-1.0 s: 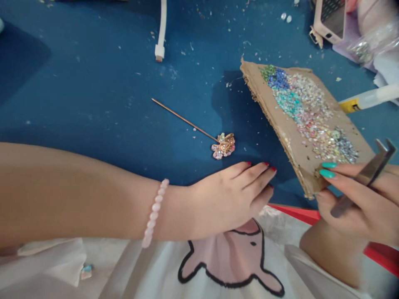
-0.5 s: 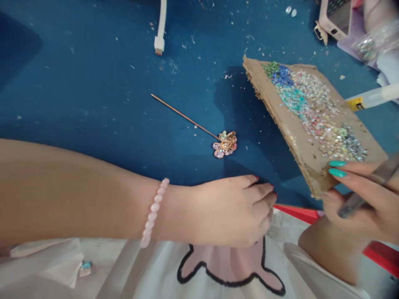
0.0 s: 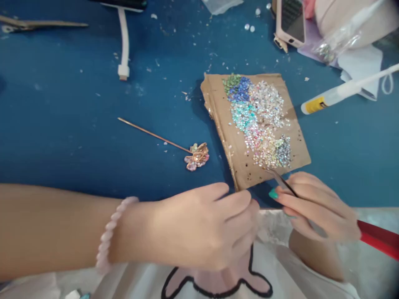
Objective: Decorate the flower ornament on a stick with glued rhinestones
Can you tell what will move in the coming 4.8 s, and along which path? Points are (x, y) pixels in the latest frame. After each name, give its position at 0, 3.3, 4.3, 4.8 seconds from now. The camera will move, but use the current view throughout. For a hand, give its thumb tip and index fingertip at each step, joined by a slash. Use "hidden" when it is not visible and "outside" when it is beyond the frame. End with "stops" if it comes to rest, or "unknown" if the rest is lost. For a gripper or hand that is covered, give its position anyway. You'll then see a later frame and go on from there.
metal tweezers: (295, 199) hidden (303, 112) (298, 113)
right hand: (280, 200)/(276, 200) (290, 132)/(273, 129) (269, 118)/(269, 117) (266, 117)/(264, 118)

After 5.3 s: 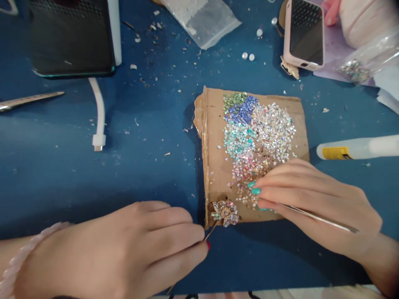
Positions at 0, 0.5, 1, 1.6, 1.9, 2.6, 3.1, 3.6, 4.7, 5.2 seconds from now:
metal tweezers: (306, 213) (307, 214) (310, 215) (318, 212) (321, 214) (325, 222) (311, 247) (302, 230) (302, 235) (306, 237)
left hand: (188, 255)/(205, 256) (182, 253)/(207, 248) (177, 239)/(208, 243) (181, 254)/(206, 247) (179, 257)/(205, 245) (180, 255)/(206, 244) (182, 256)/(206, 245) (181, 260)/(207, 246) (183, 255)/(207, 243) (183, 262)/(206, 247)
right hand: (262, 199)/(258, 204) (264, 199)/(259, 205) (264, 198)/(258, 204) (270, 200)/(269, 203) (273, 197)/(270, 200) (272, 201)/(268, 205) (266, 228)/(265, 229) (258, 210)/(253, 211) (252, 212)/(249, 213) (255, 215)/(253, 217)

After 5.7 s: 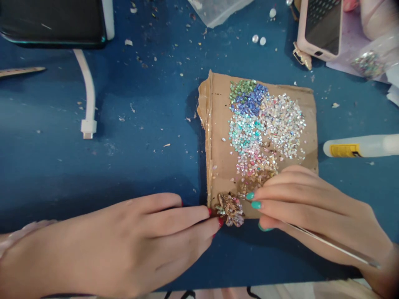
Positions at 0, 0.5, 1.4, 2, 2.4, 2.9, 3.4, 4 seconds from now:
metal tweezers: (317, 238) (321, 240) (322, 242) (317, 251) (311, 254) (312, 252) (298, 243) (300, 247)
right hand: (260, 213)/(257, 212) (262, 212)/(260, 212) (263, 216)/(263, 217) (274, 234)/(268, 231) (264, 231)/(258, 228) (268, 231)/(263, 229) (256, 224)/(251, 223) (256, 228)/(253, 224)

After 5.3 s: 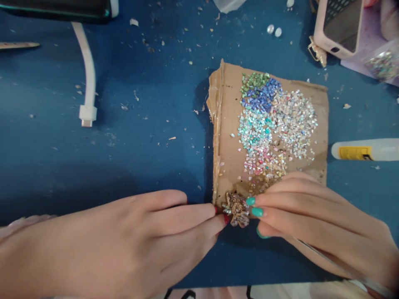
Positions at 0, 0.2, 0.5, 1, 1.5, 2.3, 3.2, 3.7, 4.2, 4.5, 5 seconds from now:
metal tweezers: (313, 249) (313, 251) (340, 255) (349, 224) (335, 207) (333, 208) (331, 210) (336, 202) (325, 201) (334, 196) (339, 200)
left hand: (186, 259)/(212, 238) (185, 257)/(211, 239) (185, 254)/(209, 239) (183, 251)/(212, 236) (179, 251)/(211, 236) (182, 251)/(213, 237) stops
right hand: (266, 228)/(260, 222) (264, 227)/(258, 222) (278, 220)/(272, 223) (283, 198)/(283, 203) (276, 190)/(277, 193) (275, 190)/(277, 195) (272, 194)/(275, 194) (275, 187)/(279, 191) (271, 187)/(273, 190) (274, 180)/(275, 184) (276, 187)/(277, 191)

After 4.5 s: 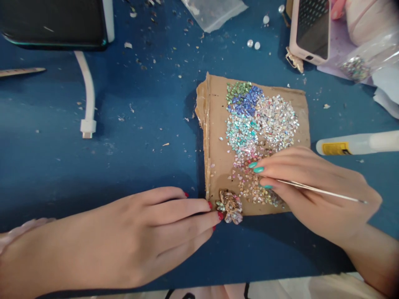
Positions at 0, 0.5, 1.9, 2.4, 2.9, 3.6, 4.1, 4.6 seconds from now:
metal tweezers: (309, 188) (312, 190) (319, 222) (319, 227) stops
right hand: (260, 177)/(259, 181) (261, 184)/(261, 187) (266, 206)/(263, 206) (265, 209)/(264, 208) (264, 209)/(262, 209) (265, 209)/(263, 209) (267, 212)/(266, 213) (272, 209)/(268, 213)

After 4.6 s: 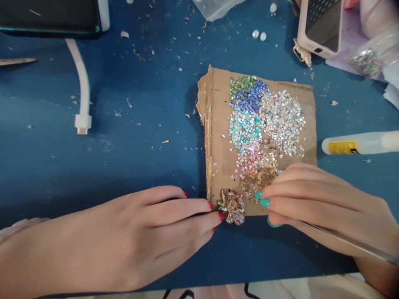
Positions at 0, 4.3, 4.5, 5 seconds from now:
metal tweezers: (327, 233) (326, 241) (327, 241) (325, 237)
right hand: (277, 211)/(272, 215) (271, 217)/(267, 222) (272, 216)/(269, 220) (268, 214)/(265, 212)

